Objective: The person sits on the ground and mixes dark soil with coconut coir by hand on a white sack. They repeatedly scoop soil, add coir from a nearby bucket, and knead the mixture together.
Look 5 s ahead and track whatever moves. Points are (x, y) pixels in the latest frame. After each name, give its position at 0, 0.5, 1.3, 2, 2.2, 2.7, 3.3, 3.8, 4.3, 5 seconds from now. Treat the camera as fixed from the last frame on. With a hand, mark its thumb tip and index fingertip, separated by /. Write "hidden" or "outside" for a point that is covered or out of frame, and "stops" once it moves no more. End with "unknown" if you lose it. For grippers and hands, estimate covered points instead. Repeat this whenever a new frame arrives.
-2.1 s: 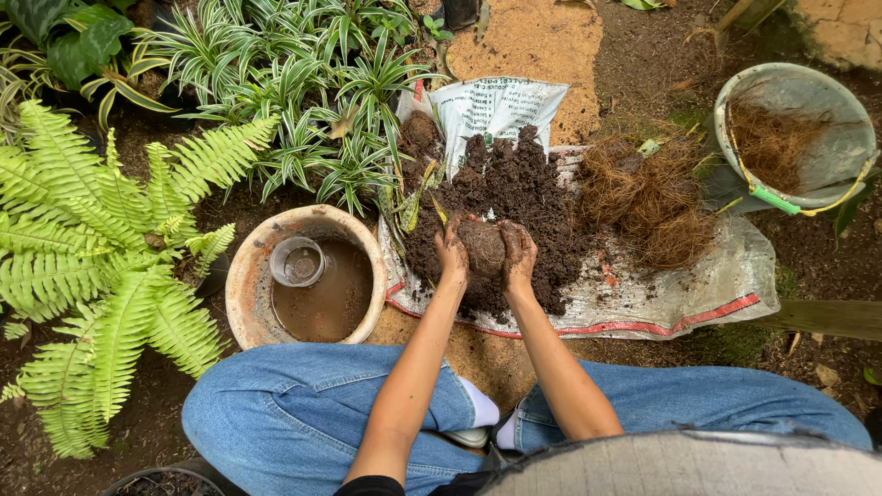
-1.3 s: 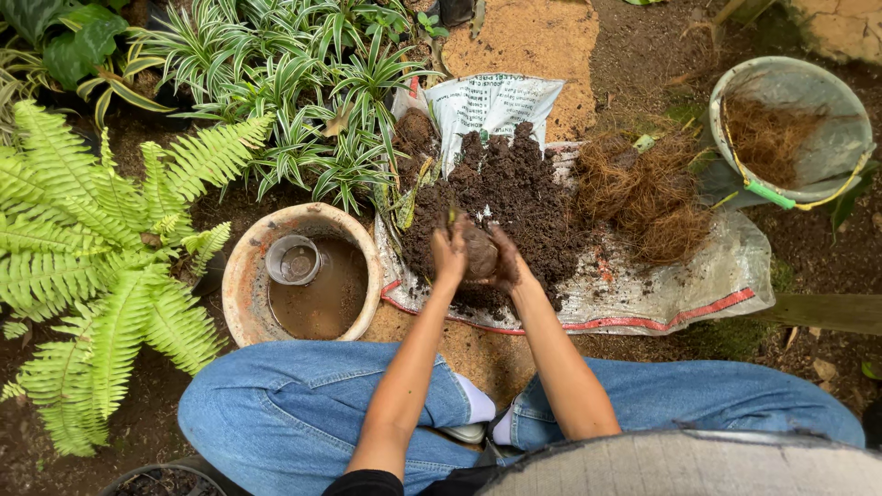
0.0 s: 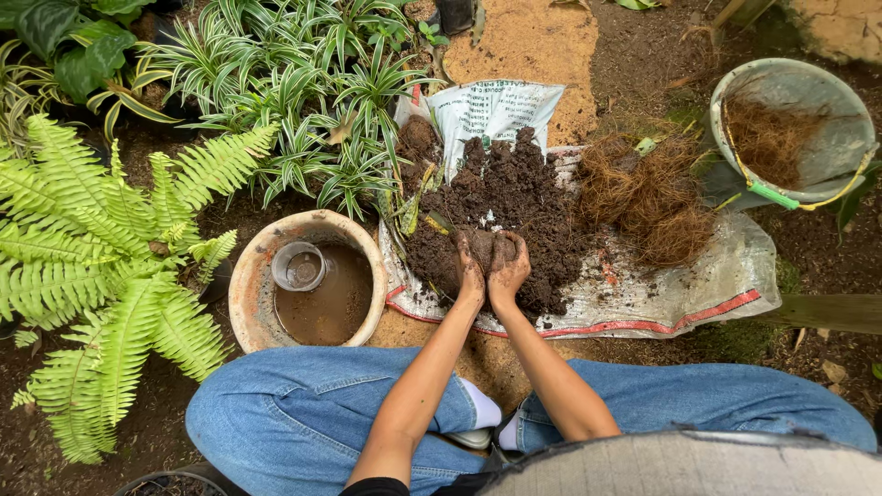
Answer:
left hand: (464, 234)/(480, 232) (462, 224)/(455, 225) (454, 213)/(470, 205) (466, 215)/(462, 203) (463, 215)/(464, 207) (470, 225)/(457, 219) (458, 223)/(459, 227) (460, 222)/(446, 229) (462, 212)/(474, 218) (464, 229)/(468, 235)
right hand: (502, 239)/(504, 233) (503, 225)/(486, 231) (507, 229)/(487, 231) (504, 230)/(494, 226) (503, 228)/(494, 222) (509, 230)/(500, 223) stops

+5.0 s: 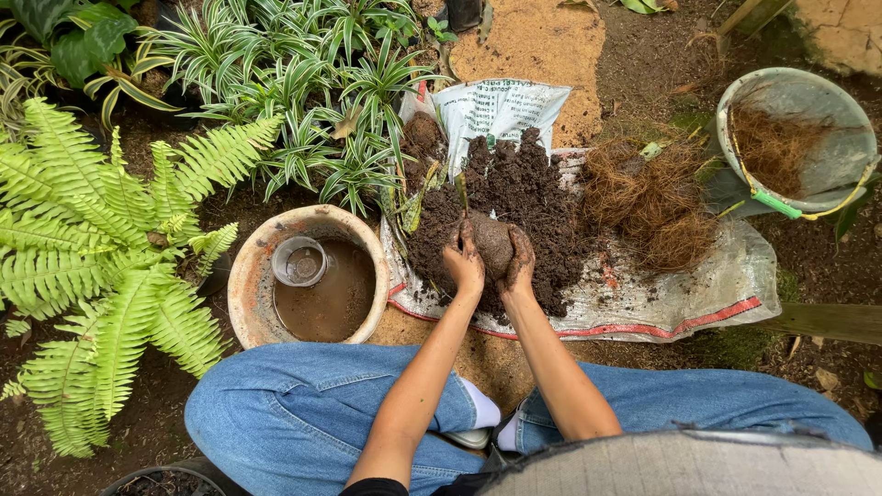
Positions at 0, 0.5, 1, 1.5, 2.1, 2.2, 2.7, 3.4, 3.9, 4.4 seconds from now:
soil ball with green plant stem: (491, 245) (485, 247) (493, 242) (492, 255) (482, 257) (475, 265) (472, 270) (465, 271) stops
left hand: (469, 232)/(472, 238) (454, 226)/(452, 230) (464, 225)/(467, 217) (478, 234)/(473, 240) (471, 237)/(465, 239) (466, 239)/(457, 246) (466, 241)/(447, 249) (436, 232)/(457, 227) (442, 240)/(447, 245) (448, 236)/(458, 226)
right hand: (517, 232)/(510, 225) (507, 226)/(489, 228) (520, 233)/(512, 226) (513, 232)/(496, 231) (501, 240)/(488, 240) (489, 243)/(494, 243) (498, 253)/(478, 234) (494, 222)/(484, 221) (465, 264)/(457, 244) (473, 268)/(464, 248)

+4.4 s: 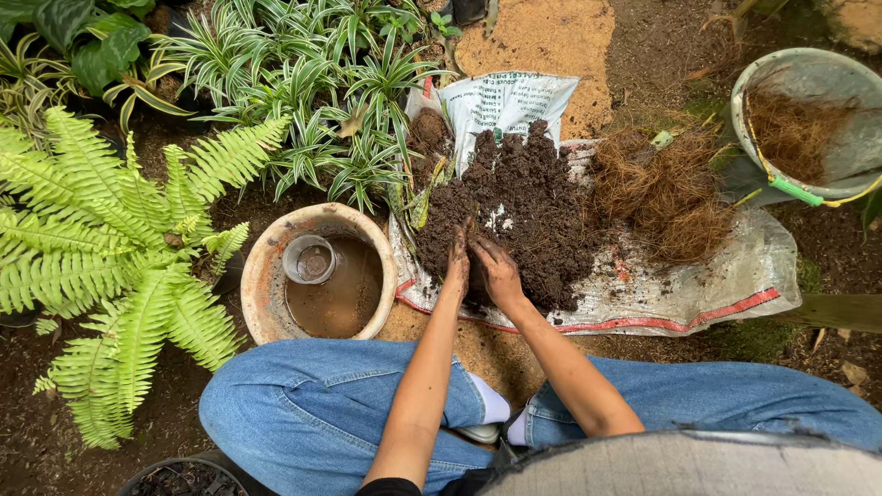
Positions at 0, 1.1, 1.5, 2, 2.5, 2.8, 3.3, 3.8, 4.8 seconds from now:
soil ball with green plant stem: (474, 265) (481, 262) (481, 263) (479, 264) (485, 266) (486, 266) (485, 266) (482, 265) (497, 238)
left hand: (458, 230)/(468, 221) (467, 226)/(468, 218) (465, 234)/(471, 245) (459, 229)/(475, 224) (478, 240)/(477, 244) (479, 243)/(466, 244) (470, 242)/(469, 249) (475, 245)/(465, 242) (449, 217)/(470, 211)
right hand: (484, 262)/(474, 242) (491, 240)/(488, 231) (499, 245)/(495, 234) (483, 253)/(485, 240) (490, 246)/(502, 226) (490, 249)/(502, 228) (490, 249)/(498, 232) (492, 250)/(486, 237) (540, 219)/(515, 217)

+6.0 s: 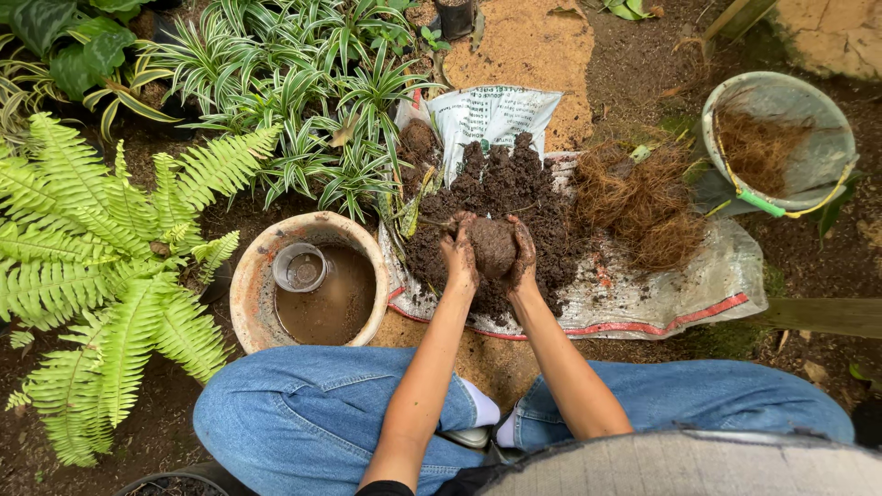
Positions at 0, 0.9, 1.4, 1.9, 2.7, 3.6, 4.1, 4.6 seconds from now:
soil ball with green plant stem: (492, 247) (489, 263) (496, 260) (486, 262) (487, 266) (488, 267) (479, 273) (481, 264)
left hand: (464, 219)/(464, 220) (464, 243)/(471, 240) (471, 235)/(472, 234) (458, 239)/(470, 242) (457, 234)/(482, 232) (464, 242)/(469, 245) (456, 240)/(464, 240) (455, 230)/(466, 230)
right hand: (519, 229)/(510, 219) (512, 248)/(509, 242) (525, 242)/(511, 238) (506, 247)/(508, 237) (512, 242)/(491, 244) (486, 258)/(495, 243) (502, 241)/(485, 252) (512, 242)/(500, 246)

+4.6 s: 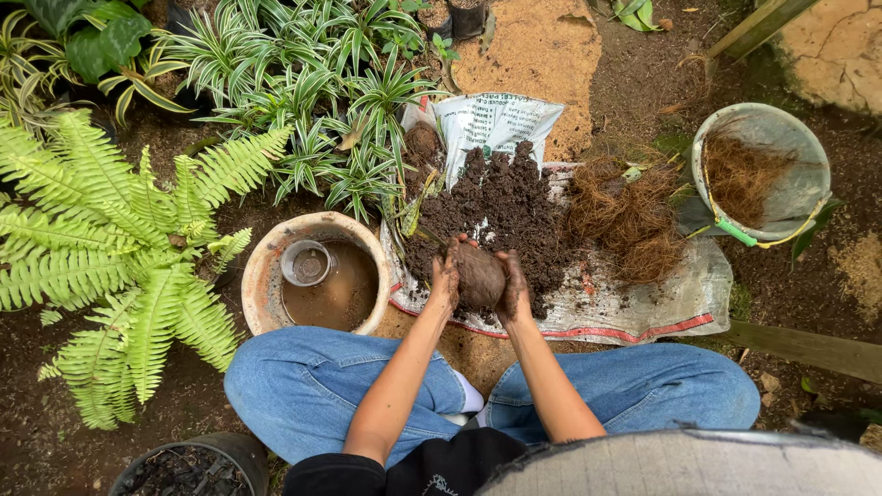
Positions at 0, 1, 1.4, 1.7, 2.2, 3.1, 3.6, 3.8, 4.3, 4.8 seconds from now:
soil ball with green plant stem: (480, 278) (477, 281) (469, 278) (467, 265) (470, 269) (477, 288) hidden hidden hidden hidden
clump of brown coconut coir: (741, 176) (741, 176) (741, 176) (741, 176) (741, 176) (741, 176) (741, 176) (741, 176) (739, 202) (769, 174)
left hand: (457, 245)/(468, 245) (458, 251)/(464, 252) (461, 252)/(451, 256) (454, 242)/(455, 254) (435, 246)/(454, 245) (461, 246)/(444, 250) (675, 219)/(668, 189) (736, 216)/(727, 190) (779, 194)/(772, 174) (808, 187)/(824, 166)
right hand: (510, 261)/(498, 262) (480, 278)/(488, 261) (478, 258)/(484, 256) (477, 248)/(475, 246) (491, 249)/(476, 261) (481, 256)/(490, 246) (776, 225)/(789, 206) outside (824, 221)/(830, 201) (824, 201)/(841, 173)

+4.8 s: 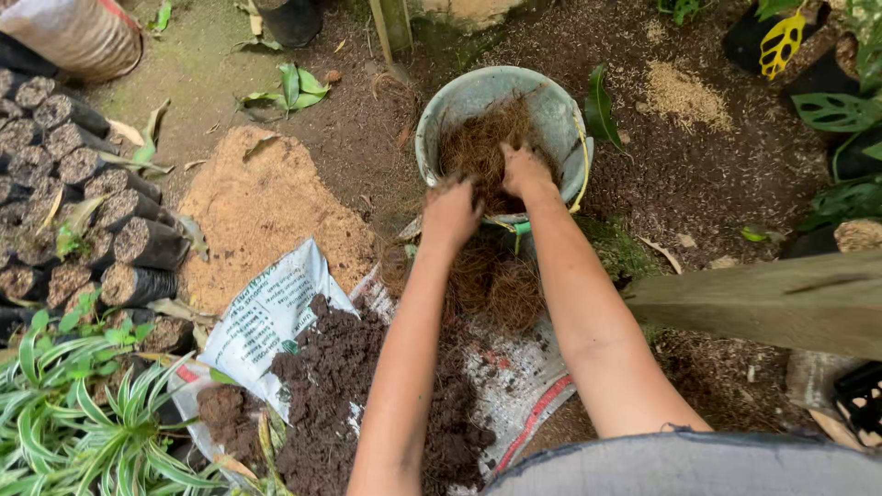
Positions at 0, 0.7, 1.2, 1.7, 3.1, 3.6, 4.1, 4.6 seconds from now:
clump of brown coconut coir: (485, 145) (502, 142) (489, 140) (497, 136) (514, 148) (531, 140) (590, 104) (532, 131)
left hand: (480, 200)/(475, 173) (480, 182)/(456, 156) (457, 181)/(444, 157) (481, 191)/(465, 178) (494, 162)/(483, 156) (514, 165)/(499, 156) (495, 179)/(499, 180) (519, 171)/(514, 162)
right hand: (513, 177)/(504, 143) (536, 116)/(533, 110) (526, 166)/(520, 142) (512, 167)/(510, 145) (547, 116)/(535, 129) (551, 110)/(546, 103) (618, 101)/(630, 96) (557, 103)/(545, 100)

